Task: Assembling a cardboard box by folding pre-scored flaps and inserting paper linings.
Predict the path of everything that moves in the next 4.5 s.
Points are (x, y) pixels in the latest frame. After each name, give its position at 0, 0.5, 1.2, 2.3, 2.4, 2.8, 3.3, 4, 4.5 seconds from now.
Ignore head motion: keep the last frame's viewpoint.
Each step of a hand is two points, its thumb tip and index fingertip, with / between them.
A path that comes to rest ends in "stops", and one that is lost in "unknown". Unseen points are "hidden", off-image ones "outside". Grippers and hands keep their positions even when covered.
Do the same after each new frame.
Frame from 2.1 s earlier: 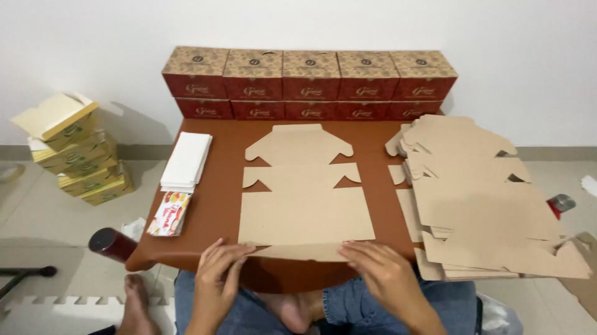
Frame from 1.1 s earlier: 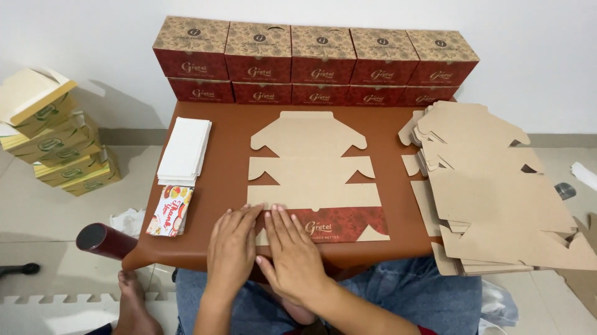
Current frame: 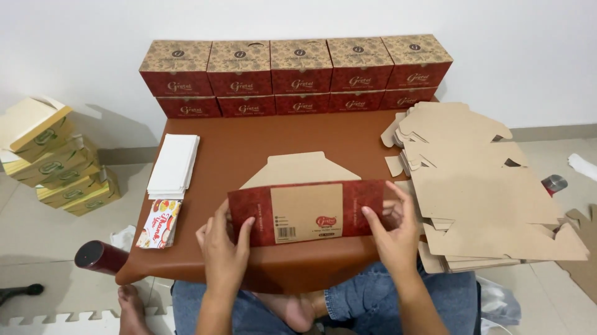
red and kraft cardboard box: (306, 205) (306, 206) (297, 205) (296, 216) (297, 216) (305, 222) (314, 229) (284, 207) (272, 205)
left hand: (251, 222)/(232, 199) (250, 218)/(234, 204) (265, 236)/(252, 215) (287, 211)/(269, 188) (287, 211)/(270, 189) (291, 212)/(270, 189) (338, 240)/(336, 229) (267, 234)/(271, 209) (251, 228)/(242, 191)
right hand: (366, 213)/(388, 183) (302, 237)/(310, 203) (331, 217)/(330, 191) (310, 200)/(319, 172) (310, 187)/(317, 164) (341, 226)/(337, 206) (373, 236)/(379, 239) (334, 219)/(333, 196) (284, 233)/(292, 198)

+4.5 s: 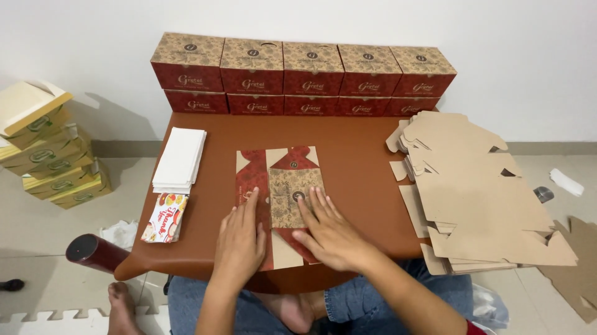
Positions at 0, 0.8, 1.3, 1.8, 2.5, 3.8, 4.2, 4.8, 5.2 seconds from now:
red and kraft cardboard box: (282, 205) (283, 209) (308, 168) (309, 170) (317, 186) (314, 189) (316, 188) (315, 188) (311, 184)
left hand: (260, 227)/(253, 190) (261, 231)/(260, 197) (328, 235)/(337, 213) (288, 204)/(292, 197) (311, 254)/(306, 242) (288, 262)/(276, 232) (305, 246)/(301, 230) (302, 240)/(270, 227) (303, 238)/(267, 223)
right hand: (294, 232)/(300, 198) (292, 264)/(301, 209) (360, 122)/(365, 102) (361, 203)/(354, 197) (364, 256)/(366, 234) (349, 242)/(340, 222) (351, 241)/(366, 230) (350, 239)/(364, 216) (343, 221)/(341, 194)

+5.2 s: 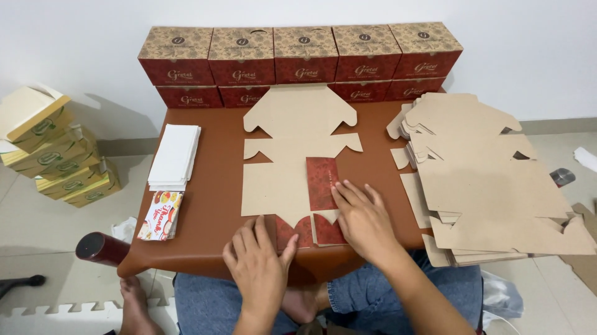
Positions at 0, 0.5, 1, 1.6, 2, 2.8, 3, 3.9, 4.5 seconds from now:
left hand: (296, 234)/(259, 220) (300, 239)/(258, 204) (293, 235)/(244, 221) (293, 202)/(291, 184) (298, 176)/(296, 159) (298, 175)/(267, 158) (294, 175)/(253, 151) (290, 155)/(287, 138) (293, 160)/(291, 146)
right hand: (339, 215)/(336, 188) (334, 192)/(330, 167) (331, 191)/(330, 167) (333, 191)/(328, 168) (321, 172)/(328, 149) (328, 157)/(322, 145) (328, 159)/(323, 147) (326, 159)/(319, 146) (325, 173)/(321, 158)

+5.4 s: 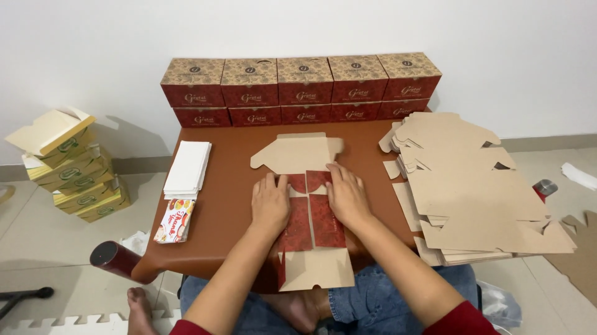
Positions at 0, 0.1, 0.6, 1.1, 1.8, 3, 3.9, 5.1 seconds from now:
red and kraft cardboard box: (309, 212) (308, 211) (310, 213) (305, 211) (305, 215) (318, 210) (298, 221) (324, 193)
left hand: (289, 186)/(284, 185) (288, 188)/(284, 185) (282, 184)/(267, 181) (276, 177)/(258, 166) (289, 161)/(292, 149) (238, 216)/(229, 215) (341, 225)/(334, 233) (288, 215)/(302, 197)
right hand: (329, 184)/(326, 166) (329, 184)/(324, 162) (331, 160)/(320, 144) (329, 160)/(319, 144) (329, 159)/(317, 147) (412, 249)/(414, 221) (372, 235)/(371, 229) (388, 256)/(384, 251)

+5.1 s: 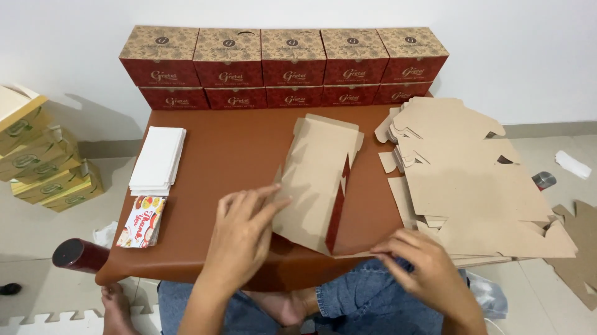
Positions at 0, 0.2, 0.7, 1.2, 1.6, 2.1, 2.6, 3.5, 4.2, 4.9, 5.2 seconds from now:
red and kraft cardboard box: (312, 191) (296, 193) (291, 194) (292, 193) (294, 193) (298, 189) (295, 189) (292, 190) (307, 189) (310, 186) (302, 194)
left hand: (271, 218)/(287, 198) (306, 279)/(304, 262) (269, 257)/(270, 247) (270, 249)/(269, 241) (283, 243)/(285, 234) (280, 235)/(279, 225) (280, 234)/(279, 221) (260, 242)/(262, 221) (297, 232)/(300, 225) (293, 225)/(296, 209) (302, 252)/(300, 241)
right hand: (381, 259)/(376, 253) (330, 272)/(324, 267) (295, 231)/(300, 231) (292, 228)/(297, 229) (296, 224)/(297, 229) (347, 202)/(345, 178) (337, 214)/(332, 210) (342, 207)/(323, 196) (331, 227)/(327, 222) (324, 243)/(307, 226) (356, 234)/(346, 221)

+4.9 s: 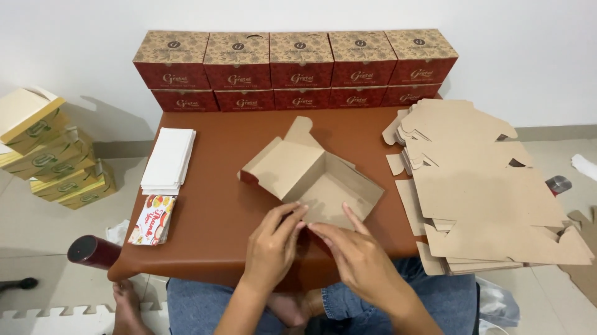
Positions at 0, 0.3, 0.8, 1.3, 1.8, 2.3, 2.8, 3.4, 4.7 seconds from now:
red and kraft cardboard box: (319, 186) (311, 195) (323, 172) stops
white paper liner: (169, 157) (169, 157) (169, 157) (168, 157) (162, 158) (227, 181) (324, 180) (323, 182) (308, 185)
left hand: (302, 224)/(304, 208) (310, 250)/(308, 239) (221, 213)/(216, 194) (170, 215)/(171, 207) (170, 213)/(170, 205) (206, 199)/(184, 169) (295, 168)/(307, 158) (298, 166)/(303, 171) (169, 237)/(117, 223)
right hand: (332, 242)/(315, 225) (364, 234)/(354, 221) (272, 232)/(262, 220) (181, 183)/(181, 181) (173, 168)/(170, 167) (258, 178)/(271, 156) (341, 174)/(341, 170) (337, 158)/(340, 168) (157, 220)/(151, 216)

